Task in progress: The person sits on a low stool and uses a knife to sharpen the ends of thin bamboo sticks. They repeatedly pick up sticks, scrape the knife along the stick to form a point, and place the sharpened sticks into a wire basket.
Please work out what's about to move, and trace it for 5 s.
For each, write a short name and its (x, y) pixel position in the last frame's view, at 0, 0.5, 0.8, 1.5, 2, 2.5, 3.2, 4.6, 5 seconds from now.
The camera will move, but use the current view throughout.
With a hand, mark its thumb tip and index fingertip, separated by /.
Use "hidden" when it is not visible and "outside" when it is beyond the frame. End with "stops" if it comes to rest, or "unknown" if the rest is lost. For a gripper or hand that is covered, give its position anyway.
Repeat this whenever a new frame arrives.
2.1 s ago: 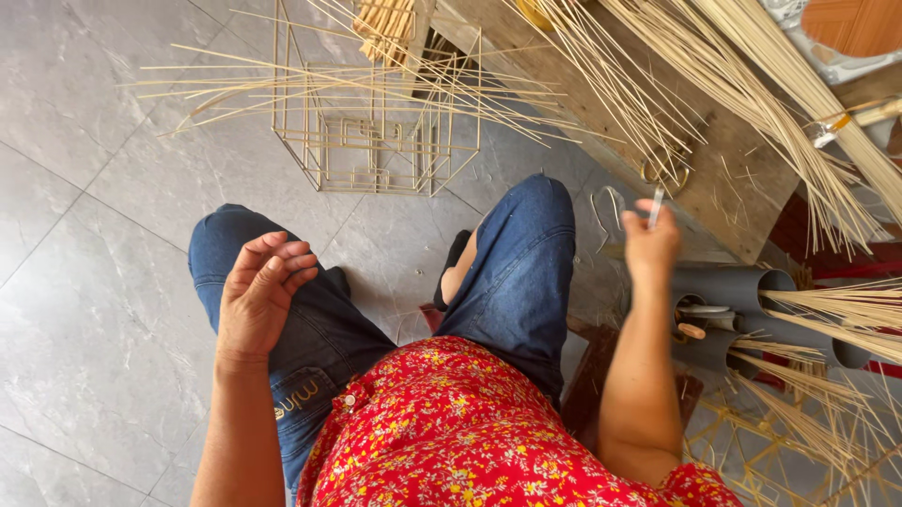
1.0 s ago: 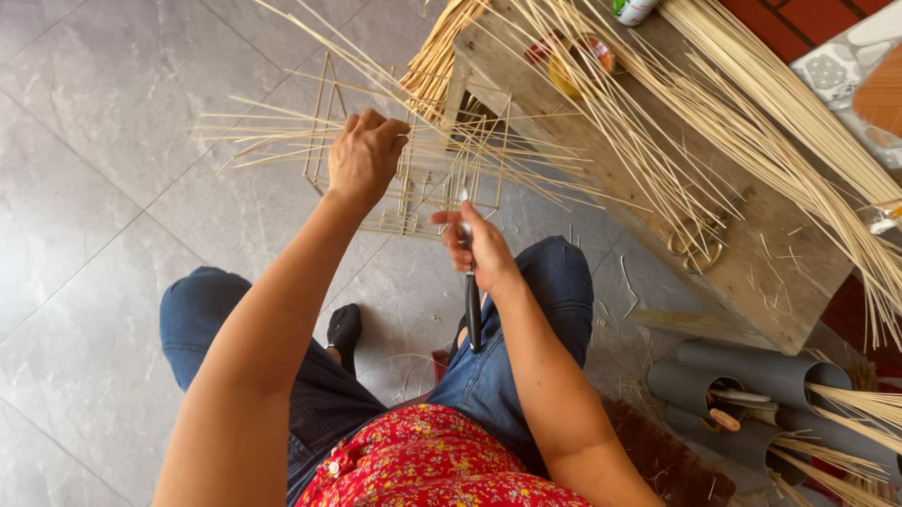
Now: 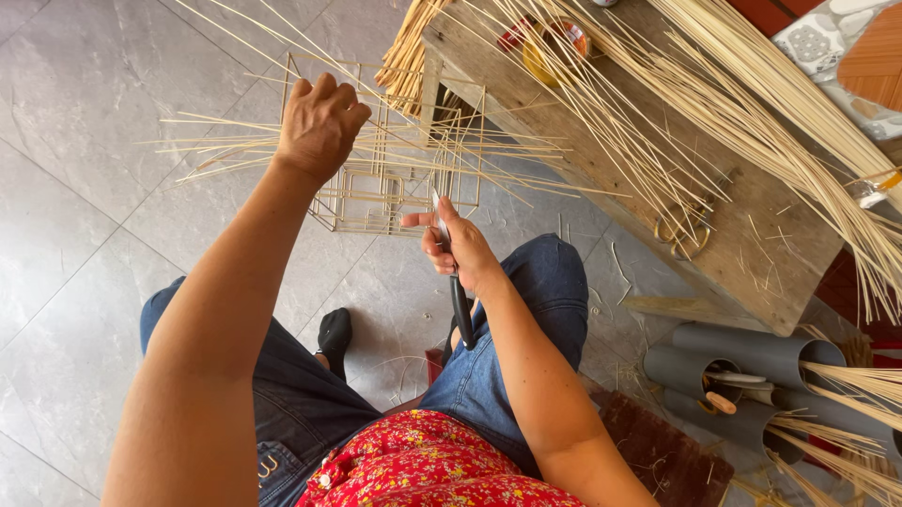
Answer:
knife with black handle: (454, 273) (460, 267) (451, 255) (445, 221) (453, 238) (439, 344) (534, 312) (551, 349) (439, 393)
thin bamboo stick: hidden hidden hidden (200, 192) (189, 316) (402, 300) (341, 354) (175, 323) (312, 296)
left hand: (351, 116)/(359, 119) (291, 112)/(299, 122) (310, 151)/(321, 150) (268, 200)/(273, 193) (178, 332)/(185, 315) (362, 341)/(371, 325) (286, 390)/(299, 375) (162, 325)/(169, 306) (319, 304)/(322, 283)
right hand: (443, 198)/(407, 225) (446, 196)/(424, 195) (437, 187)/(421, 174) (444, 152)/(432, 144) (446, 168)/(431, 158) (409, 318)/(406, 268) (532, 266)/(533, 249) (562, 297)/(547, 272) (417, 364)/(405, 302)

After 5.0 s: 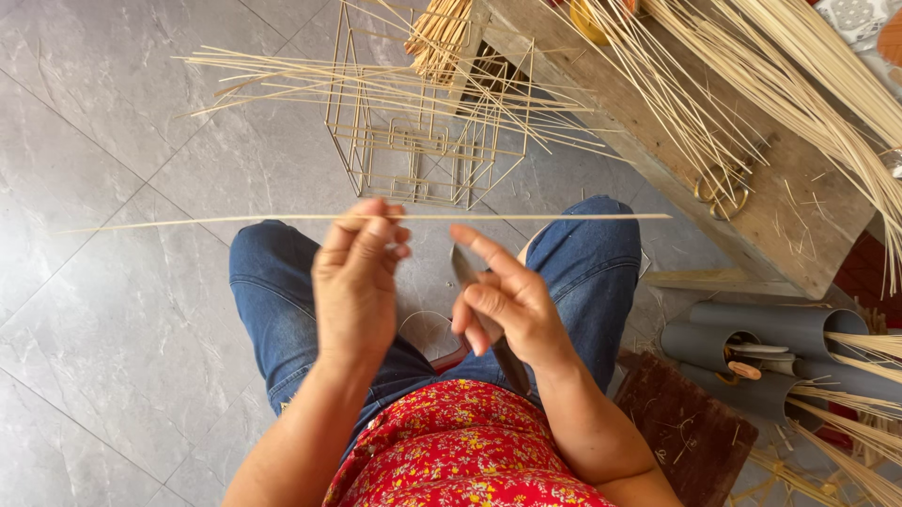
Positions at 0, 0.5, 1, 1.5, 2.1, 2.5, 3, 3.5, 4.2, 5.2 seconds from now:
knife with black handle: (489, 320) (540, 289) (512, 299) (583, 269) (538, 299) (509, 290) (619, 267) (513, 302) (598, 271) (536, 281)
thin bamboo stick: (369, 217) (507, 222) (491, 247) (445, 279) (439, 245) (468, 246) (416, 278) (472, 267) (403, 310) (474, 260)
left hand: (376, 225)/(378, 205) (423, 273)/(428, 237) (444, 277)/(447, 269) (397, 304)/(401, 301) (395, 274)/(403, 258) (418, 284)/(422, 270) (389, 295)/(393, 279) (420, 292)/(437, 306) (369, 323)/(381, 339) (413, 300)/(420, 318)
right hand: (471, 288)/(456, 232) (540, 244)/(524, 210) (500, 260)/(485, 232) (586, 220)/(576, 209) (527, 266)/(515, 221) (491, 253)/(485, 228) (634, 210)/(630, 196) (492, 275)/(478, 244) (601, 221)/(592, 209) (523, 239)/(509, 227)

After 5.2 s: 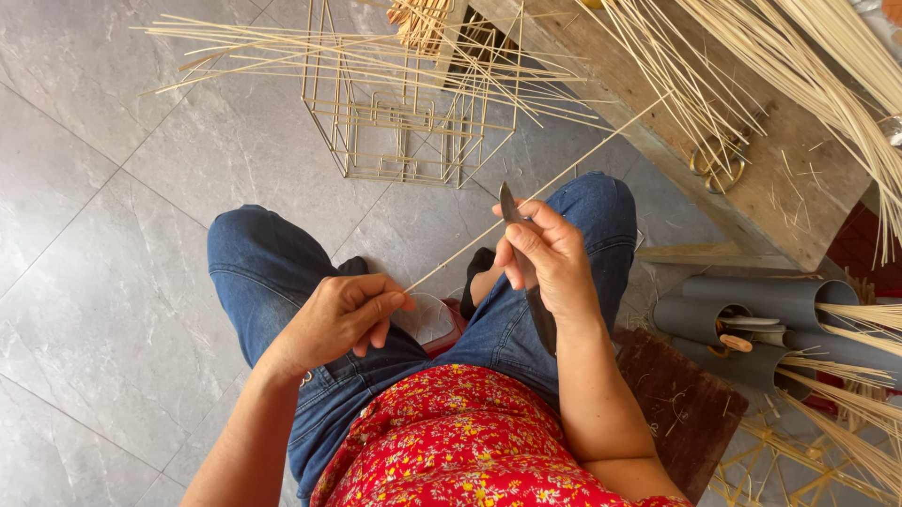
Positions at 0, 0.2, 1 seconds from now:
knife with black handle: (527, 269) (545, 264) (468, 308)
thin bamboo stick: (462, 249) (429, 278) (280, 226)
left hand: (401, 292)/(409, 311) (377, 310)/(386, 329) (370, 212)/(374, 197)
right hand: (512, 227)/(498, 214) (539, 216)/(525, 204) (446, 278)/(428, 228)

